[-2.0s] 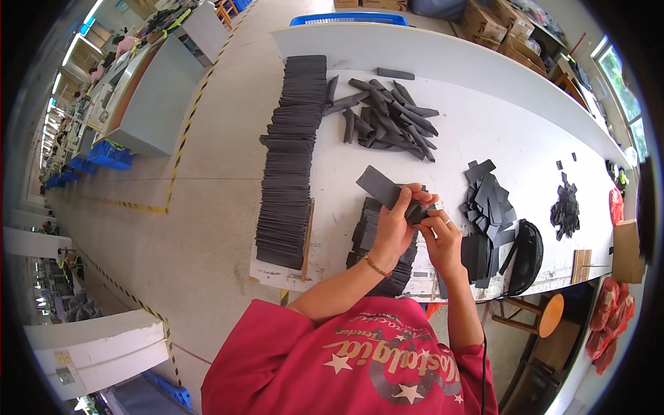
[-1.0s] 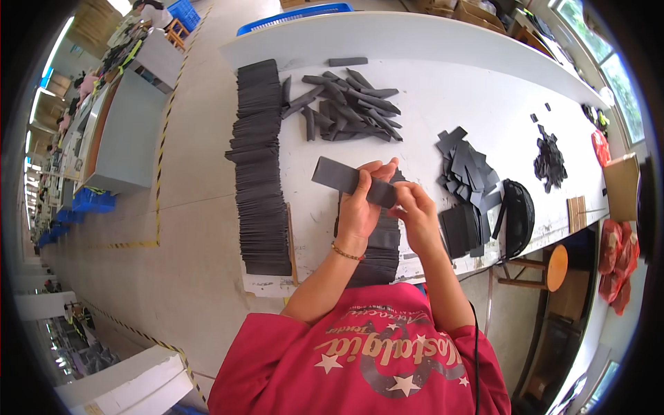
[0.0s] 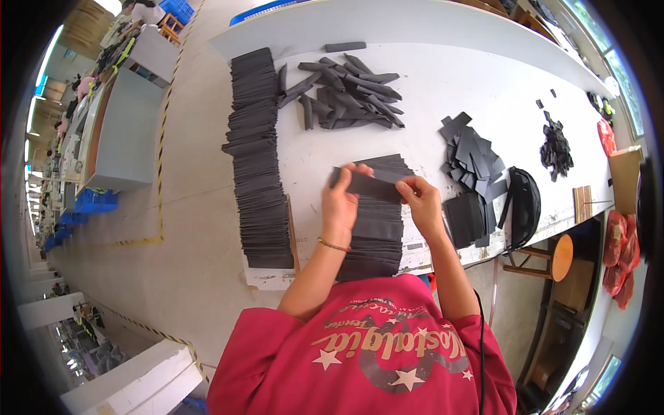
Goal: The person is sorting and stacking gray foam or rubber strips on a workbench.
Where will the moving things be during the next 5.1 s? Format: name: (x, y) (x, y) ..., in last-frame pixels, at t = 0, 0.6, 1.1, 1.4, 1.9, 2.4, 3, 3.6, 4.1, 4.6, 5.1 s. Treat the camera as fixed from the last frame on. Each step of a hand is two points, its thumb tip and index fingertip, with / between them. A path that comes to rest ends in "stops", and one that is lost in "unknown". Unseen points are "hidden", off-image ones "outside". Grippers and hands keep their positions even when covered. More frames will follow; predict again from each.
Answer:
dark gray fabric sleeve: (367, 186) (387, 182) stops
dark gray fabric sleeve: (307, 112) (307, 112) (298, 116) (320, 136) (354, 172) (379, 202) (360, 175) (358, 174) (367, 178) (349, 183) (354, 185)
flat black insert strip: hidden hidden (439, 234) (440, 230) (420, 208) (418, 209) (419, 198) (399, 195) (400, 191) (382, 199) hidden
left hand: (345, 168)/(354, 165) (295, 120)/(293, 118) (301, 123)/(298, 124) (320, 141)/(318, 139) (360, 177)/(364, 170) (391, 210)/(395, 203) (370, 180)/(374, 174) (360, 171)/(370, 170) (368, 175)/(378, 171) (378, 178)/(387, 172) (372, 176)/(386, 170)
right hand: (399, 185)/(400, 184) (411, 185)/(413, 186) (428, 241)/(433, 232) (432, 235)/(434, 232) (436, 206)/(440, 206) (403, 208)/(404, 198) (412, 216)/(422, 212) (402, 210)/(405, 191) (407, 204)/(408, 187) (377, 208)/(387, 185) (394, 213)/(397, 204)

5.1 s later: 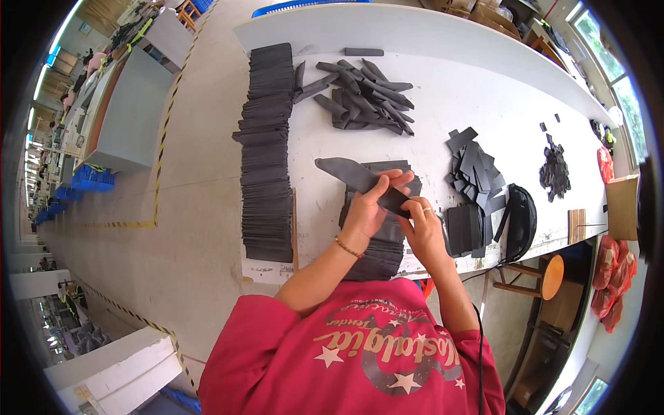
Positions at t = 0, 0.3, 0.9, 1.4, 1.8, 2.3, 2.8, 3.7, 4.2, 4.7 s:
dark gray fabric sleeve: (365, 184) (373, 185) (371, 182) (364, 178) (371, 186) (377, 208) (392, 186) (392, 186) hidden hidden
dark gray fabric sleeve: (330, 105) (330, 105) (330, 105) (330, 105) (330, 105) (330, 105) (330, 105) (336, 144) (364, 160) (377, 169)
flat black insert strip: hidden hidden hidden hidden hidden hidden hidden (449, 218) (405, 201) (416, 191)
left hand: (384, 176)/(398, 173) (382, 171)/(395, 167) (377, 171)/(392, 167) (365, 162)/(381, 154) (347, 166)/(355, 162) (353, 185)/(359, 186) (310, 116)/(312, 125) (331, 145)/(336, 144) (360, 159)/(364, 159) (375, 170)/(377, 164)
right hand: (401, 215)/(405, 206) (404, 213)/(408, 208) (399, 208)/(402, 203) (403, 199)/(404, 197) (403, 196)/(409, 191) (402, 211)/(403, 212) (418, 203)/(423, 202) (448, 229)/(455, 214) (408, 217)/(417, 190) (425, 204)/(420, 188)

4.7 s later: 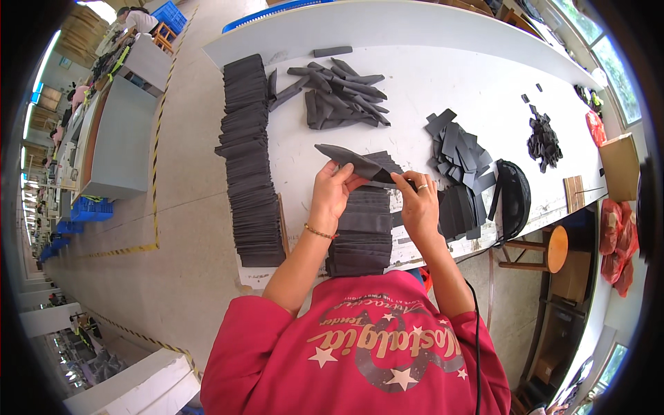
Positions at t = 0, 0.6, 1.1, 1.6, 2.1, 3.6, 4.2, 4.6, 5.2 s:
dark gray fabric sleeve: (351, 162) (336, 166) (335, 166) (343, 161) (336, 166) (342, 180) (373, 176) stops
dark gray fabric sleeve: (289, 90) (289, 90) (289, 90) (289, 90) (289, 90) (289, 90) (289, 90) (286, 87) (300, 133)
flat black insert strip: (393, 178) (380, 191) hidden hidden hidden hidden hidden hidden hidden
left hand: (350, 163)/(352, 157) (358, 161)/(372, 160) (359, 160)/(375, 158) (346, 146)/(362, 140) (346, 155)/(364, 149) (310, 159)/(322, 155) (288, 118)/(291, 119) (282, 100)/(278, 94) (295, 136)/(302, 138)
right hand: (404, 190)/(396, 174) (378, 202)/(380, 185) (373, 192)/(377, 184) (386, 189)/(388, 183) (377, 185)/(377, 182) (377, 183)/(379, 183) (398, 187)/(405, 182) (428, 227)/(431, 224) (412, 235)/(411, 228)

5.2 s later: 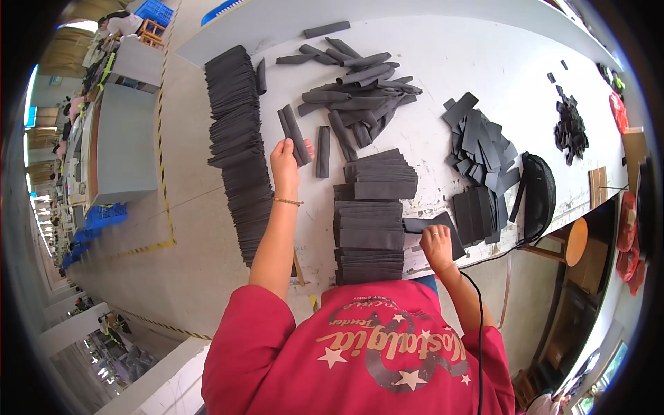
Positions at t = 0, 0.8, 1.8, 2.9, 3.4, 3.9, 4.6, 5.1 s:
dark gray fabric sleeve: (295, 135) (331, 172) (342, 184) (329, 195) (323, 201) (326, 201) stops
flat black insert strip: (425, 225) (391, 214) (384, 205) (387, 219) hidden hidden hidden hidden
left hand: (290, 139)/(299, 140) (331, 168)/(340, 163) (350, 180)/(354, 174) (358, 187)/(353, 173) (334, 182)/(345, 179) (350, 191)/(366, 183) (340, 182)/(356, 171) (338, 183)/(353, 171)
right hand: (427, 237)/(426, 230) (392, 227)/(400, 222) (398, 218)/(387, 204) (370, 221)/(370, 204) (371, 230)/(372, 221) (370, 230)/(372, 217) (381, 218)/(380, 216) (377, 221)/(373, 218)

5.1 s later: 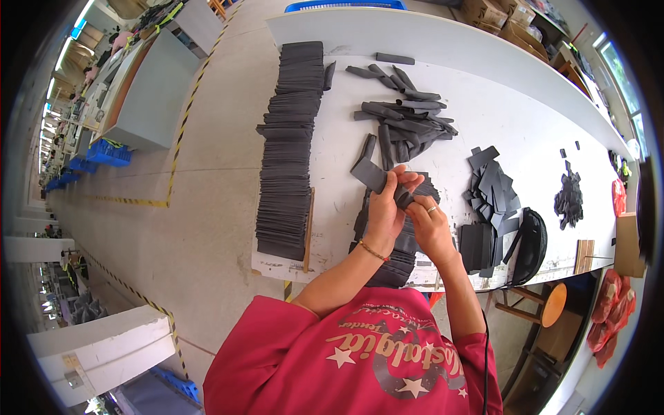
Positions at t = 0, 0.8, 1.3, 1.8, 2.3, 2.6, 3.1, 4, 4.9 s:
dark gray fabric sleeve: (383, 183) (386, 185) (383, 179) (391, 192) (397, 180) (401, 194) (397, 201) (405, 207) hidden
dark gray fabric sleeve: (365, 151) (365, 151) (365, 151) (365, 151) (365, 151) (365, 151) (365, 151) (365, 151) (378, 175)
flat black insert strip: hidden hidden hidden hidden (427, 244) (427, 244) (427, 244) (425, 253) (421, 219)
left hand: (391, 172)/(404, 168) (373, 157)/(387, 154) (355, 152)/(375, 144) (339, 148)/(357, 139) (378, 171)/(380, 177) (376, 173)/(381, 176) (369, 175)/(371, 177) (357, 158)/(352, 156) (378, 165)/(383, 170)
right hand: (411, 214)/(412, 209) (410, 217)/(411, 213) (415, 200)/(417, 201) (417, 206)/(423, 203) (436, 199)/(439, 185) (430, 200)/(426, 199) (426, 203)/(422, 204) (427, 263)/(431, 254) (415, 228)/(423, 211)

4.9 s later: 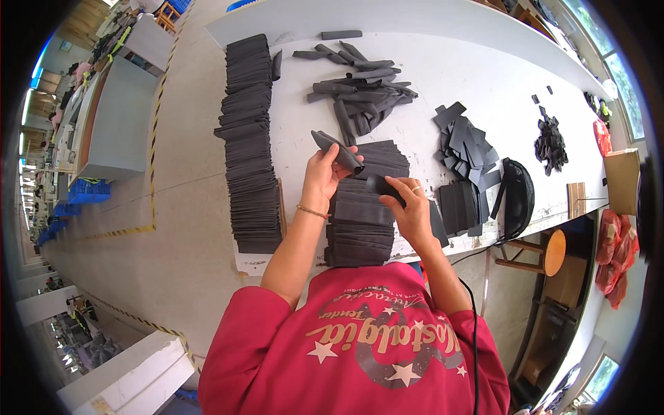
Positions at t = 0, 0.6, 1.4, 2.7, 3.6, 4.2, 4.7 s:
dark gray fabric sleeve: (337, 153) (350, 154) (339, 150) (342, 160) (350, 166) (354, 181) (385, 173)
flat black insert strip: (387, 188) (392, 178) (371, 184) hidden hidden hidden hidden
left hand: (335, 143)/(343, 146) (353, 148)/(356, 148) (360, 151)/(373, 153) (350, 150)/(366, 147) (319, 147)/(330, 141) (317, 155)/(326, 155) (334, 135)/(333, 136)
right hand: (384, 199)/(389, 179) (384, 185)/(388, 168) (367, 189)/(372, 175) (378, 183)/(380, 179) (385, 177)/(389, 175) (388, 185)/(390, 188) (412, 180)/(416, 175)

